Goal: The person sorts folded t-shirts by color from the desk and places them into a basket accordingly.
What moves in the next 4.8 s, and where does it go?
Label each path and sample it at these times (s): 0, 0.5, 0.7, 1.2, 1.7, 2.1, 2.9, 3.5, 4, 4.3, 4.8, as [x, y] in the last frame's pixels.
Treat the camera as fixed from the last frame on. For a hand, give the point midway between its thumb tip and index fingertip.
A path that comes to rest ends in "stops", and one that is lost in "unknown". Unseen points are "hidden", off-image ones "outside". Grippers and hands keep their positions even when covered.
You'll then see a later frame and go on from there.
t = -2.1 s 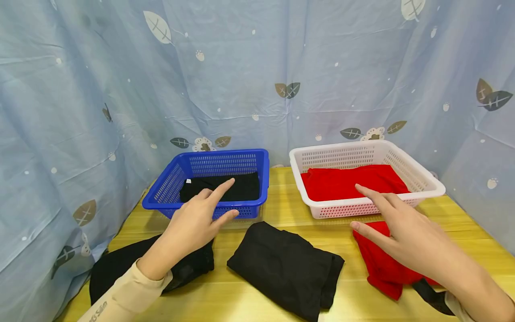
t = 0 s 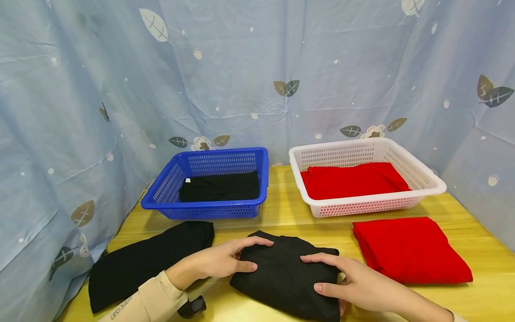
folded black t-shirt: [286, 275] [286, 275] [285, 276] [283, 274] [278, 264] [272, 251] [242, 206] [222, 178] [213, 170] [213, 171] [215, 175]
left hand: [264, 256] [262, 257] [261, 258] [261, 259] [255, 250] [247, 235] [218, 195] [198, 170] [189, 159] [190, 158] [194, 164]
right hand: [306, 273] [304, 273] [304, 274] [302, 273] [299, 265] [293, 252] [268, 206] [245, 176] [231, 163] stops

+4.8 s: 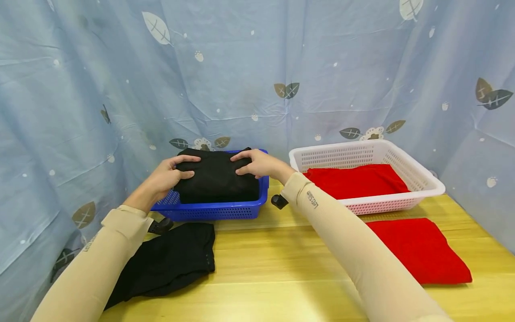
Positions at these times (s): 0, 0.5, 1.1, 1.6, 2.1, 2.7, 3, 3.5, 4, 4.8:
folded black t-shirt: [216, 176] [218, 183] [216, 187] stops
left hand: [195, 165] [198, 175] [199, 182] [196, 187] [195, 188] [192, 186] [184, 183] [169, 191] [148, 222] [127, 250]
right hand: [230, 167] [230, 174] [229, 181] [231, 184] [234, 186] [231, 185] [229, 185] [223, 190] [211, 213] [204, 234]

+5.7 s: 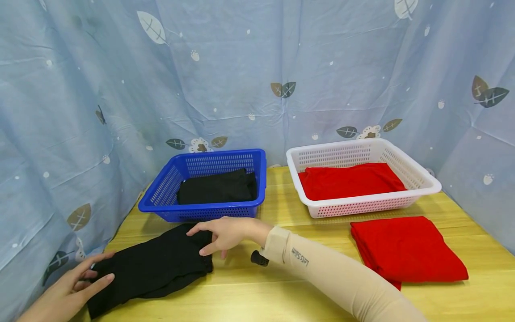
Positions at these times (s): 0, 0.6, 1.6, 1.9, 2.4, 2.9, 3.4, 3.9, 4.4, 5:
folded black t-shirt: [151, 267] [153, 266] [184, 260] [185, 260] [187, 260] [188, 263] [187, 263] [183, 260] [176, 248] [185, 208]
left hand: [111, 263] [122, 267] [144, 259] [145, 257] [158, 257] [162, 258] [159, 261] [154, 259] [140, 246] [150, 206]
right hand: [191, 246] [192, 252] [222, 253] [217, 250] [213, 252] [214, 255] [215, 257] [214, 255] [210, 243] [216, 205]

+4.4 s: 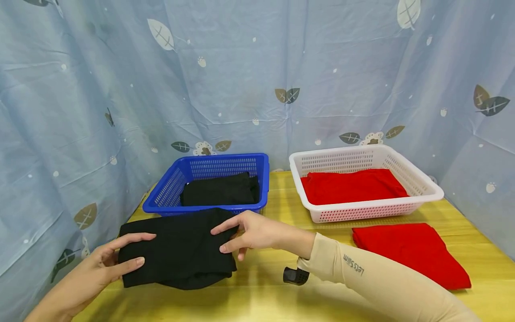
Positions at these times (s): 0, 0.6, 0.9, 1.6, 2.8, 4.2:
folded black t-shirt: [179, 249] [189, 209] [201, 188] [213, 176] [216, 184] [216, 188]
left hand: [144, 245] [155, 206] [170, 185] [190, 169] [189, 181] [201, 181]
right hand: [213, 244] [219, 206] [227, 186] [236, 171] [240, 186] [242, 185]

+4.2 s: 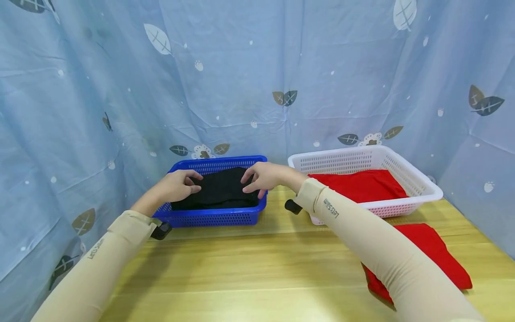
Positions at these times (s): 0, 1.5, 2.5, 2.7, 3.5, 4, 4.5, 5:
folded red t-shirt: [422, 250] [422, 250] [422, 250] [422, 250] [409, 270] [397, 271] [384, 270] [372, 268]
left hand: [200, 184] [303, 224] [363, 261] [368, 263] [372, 262] [366, 264] [355, 262] [343, 259]
right hand: [240, 188] [358, 207] [431, 242] [431, 245] [419, 248] [408, 252] [397, 255] [386, 256]

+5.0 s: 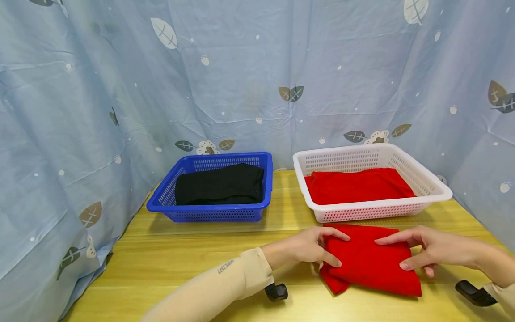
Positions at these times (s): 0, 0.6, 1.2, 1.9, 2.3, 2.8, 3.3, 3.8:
folded red t-shirt: [370, 259] [369, 265] [378, 259] [386, 241] [384, 217] [370, 185] [363, 177] [361, 184]
left hand: [345, 255] [345, 261] [351, 254] [357, 237] [355, 215] [346, 183] [344, 173] [340, 180]
right hand: [388, 254] [389, 259] [400, 253] [413, 231] [410, 209] [394, 179] [382, 167] [377, 177]

